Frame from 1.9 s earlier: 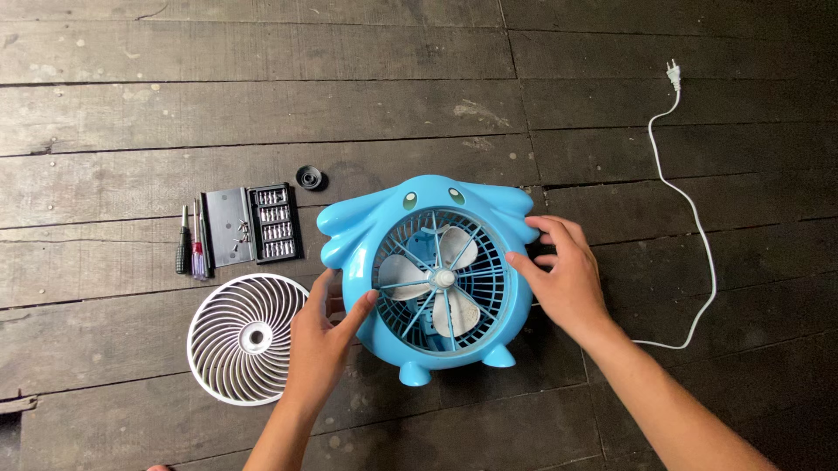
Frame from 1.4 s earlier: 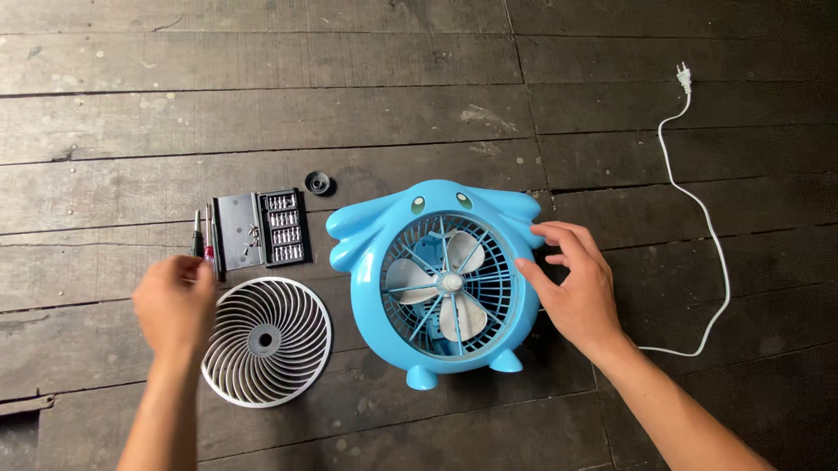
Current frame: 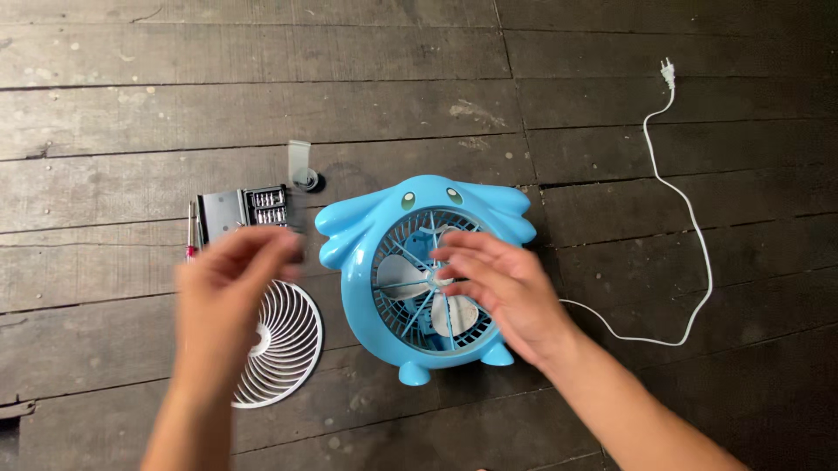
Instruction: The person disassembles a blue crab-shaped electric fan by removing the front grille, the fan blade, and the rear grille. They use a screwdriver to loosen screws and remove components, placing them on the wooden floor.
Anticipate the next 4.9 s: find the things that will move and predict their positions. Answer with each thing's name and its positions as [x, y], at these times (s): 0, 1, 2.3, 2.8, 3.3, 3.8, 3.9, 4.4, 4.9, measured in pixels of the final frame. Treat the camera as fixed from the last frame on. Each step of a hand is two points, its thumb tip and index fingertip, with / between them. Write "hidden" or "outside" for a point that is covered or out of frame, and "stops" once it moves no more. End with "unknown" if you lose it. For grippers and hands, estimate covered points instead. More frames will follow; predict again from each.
black-handled screwdriver: hidden [490, 237] [496, 251] [478, 264] [476, 268] [470, 279] [472, 273] stops
left hand: [280, 250]/[285, 244] [302, 235]/[360, 231] [363, 284]/[356, 274] stops
right hand: [461, 260]/[443, 243] [497, 233]/[492, 221] [497, 261]/[499, 236] [480, 276]/[484, 253] [477, 280]/[479, 256] [475, 292]/[471, 268] [476, 286]/[479, 256] [470, 277]/[484, 255] [479, 276]/[482, 260]

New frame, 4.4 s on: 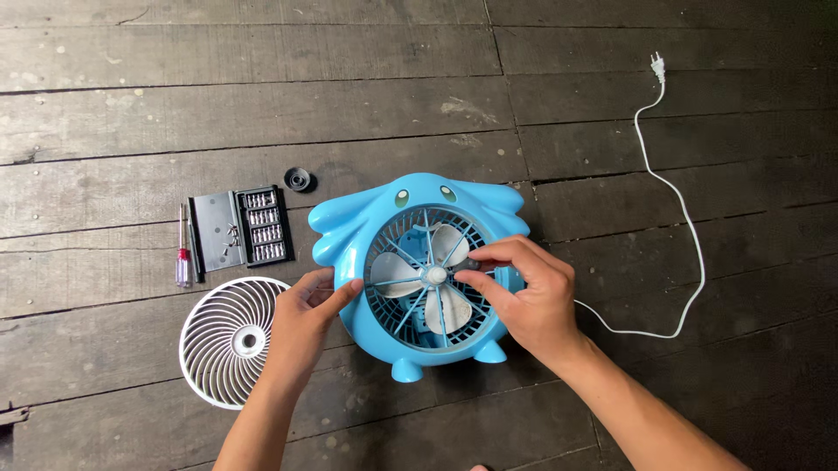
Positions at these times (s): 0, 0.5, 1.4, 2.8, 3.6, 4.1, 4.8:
right hand: [460, 276]/[474, 255] [469, 276]/[472, 260] [473, 271]/[473, 258] [461, 285]/[465, 270] [462, 286]/[469, 267] [470, 281]/[462, 260] [455, 282]/[460, 254]

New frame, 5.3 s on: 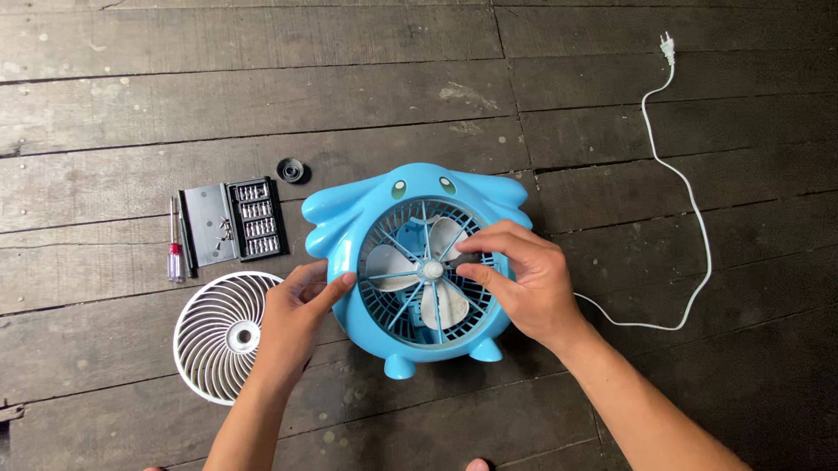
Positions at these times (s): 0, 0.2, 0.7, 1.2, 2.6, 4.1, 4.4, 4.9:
black-handled screwdriver: [465, 259] [464, 259] [465, 256] [466, 255] [494, 236] [462, 258] [462, 259] [458, 267]
left hand: [349, 279]/[344, 267] [354, 280]/[316, 254] [425, 295]/[417, 260] [441, 277]/[440, 270] [436, 276]/[442, 264] [436, 279]/[435, 266] stops
right hand: [463, 273]/[460, 250] [470, 268]/[456, 254] [476, 270]/[468, 250] [472, 272]/[470, 252] [513, 239]/[515, 212] [476, 263]/[471, 246] [477, 263]/[470, 248] [476, 273]/[469, 258]

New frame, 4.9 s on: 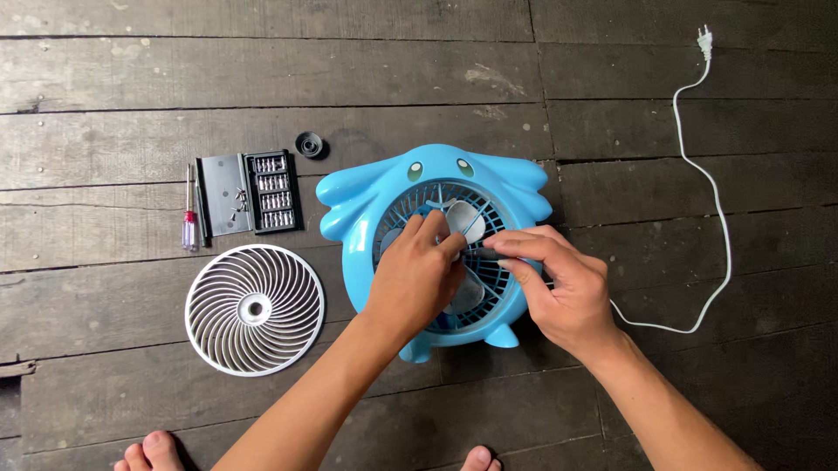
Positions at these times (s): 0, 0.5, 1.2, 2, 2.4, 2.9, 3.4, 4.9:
black-handled screwdriver: [487, 254] [485, 242] [477, 234] [478, 237] [523, 214] [525, 221] [519, 264] [514, 275]
left hand: [458, 270]/[461, 248] [458, 269]/[461, 249] [456, 263]/[457, 244] [455, 260]/[457, 243] [455, 254]/[461, 237] [448, 259]/[460, 238] [463, 241]/[457, 240] [337, 216]/[351, 219]
right hand: [505, 261]/[500, 245] [489, 254]/[495, 234] [489, 244]/[493, 220] [493, 246]/[493, 229] [549, 211]/[558, 186] [550, 207]/[548, 185] [489, 254]/[478, 238] [514, 221]/[499, 227]

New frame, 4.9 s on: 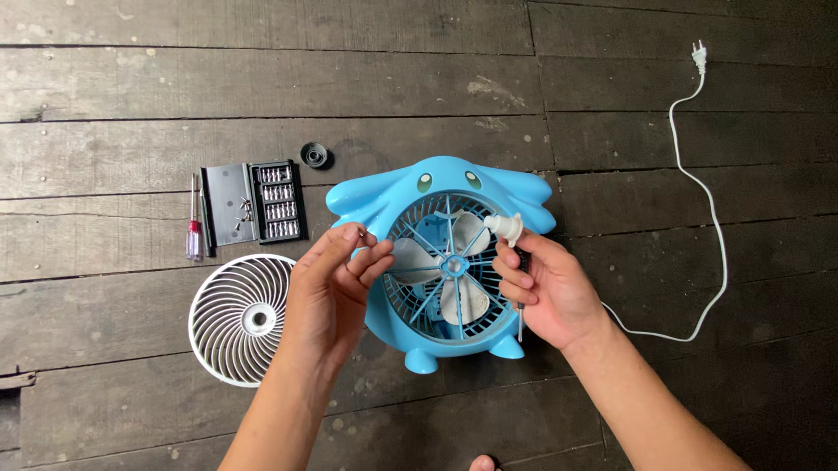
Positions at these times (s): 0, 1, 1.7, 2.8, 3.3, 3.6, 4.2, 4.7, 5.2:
black-handled screwdriver: [521, 288] [535, 292] [527, 282] [531, 294] [531, 295] [533, 292] [533, 279] [514, 271] [490, 276]
white plastic hub knob: [505, 228] [520, 234] [511, 229] [492, 248] [338, 165] [347, 139] [350, 147] stops
left hand: [346, 232]/[360, 234] [246, 222]/[238, 221] [243, 211]/[237, 210] [481, 264]/[484, 238] [335, 172]/[326, 154] [347, 147]/[345, 133] [353, 151]/[343, 135] [472, 305]/[468, 273] [428, 269]/[428, 255]
right hand: [521, 233]/[506, 240] [535, 237]/[521, 246] [530, 235]/[515, 244] [510, 249]/[497, 258] [513, 254]/[498, 262] [516, 253]/[498, 261] [522, 249]/[505, 249] [530, 232]/[508, 224] [503, 275]/[500, 262]

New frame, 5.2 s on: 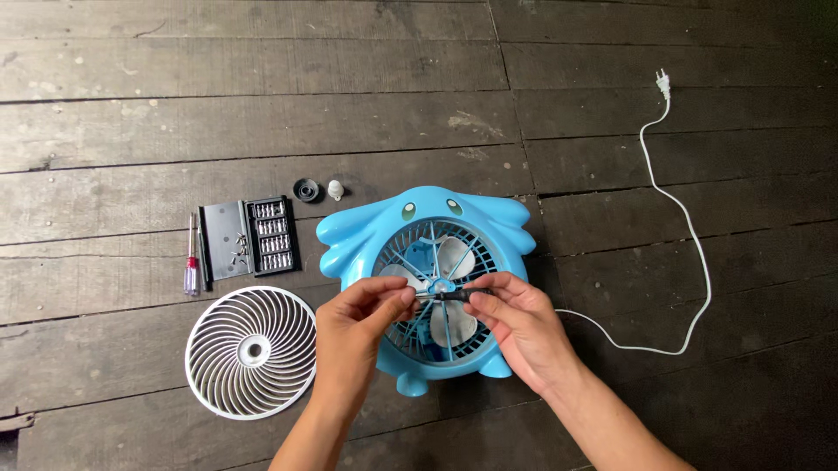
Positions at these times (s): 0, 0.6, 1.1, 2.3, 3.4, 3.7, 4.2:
black-handled screwdriver: [454, 296] [422, 321] [163, 271] stops
screwdriver with red and clear handle: [191, 260] [191, 260] [191, 260] [168, 245] [478, 269] [574, 251] hidden
left hand: [406, 295]/[407, 282] [411, 305]/[414, 297] [173, 265]/[162, 264] [168, 268]/[157, 273] [400, 305]/[405, 297] [324, 276]/[322, 270] [342, 276]/[345, 287]
right hand: [481, 298]/[477, 287] [441, 334]/[441, 317] [476, 312]/[469, 297] [481, 299]/[474, 294] [478, 269]/[458, 272] [557, 244]/[549, 242] [528, 252]/[536, 270]

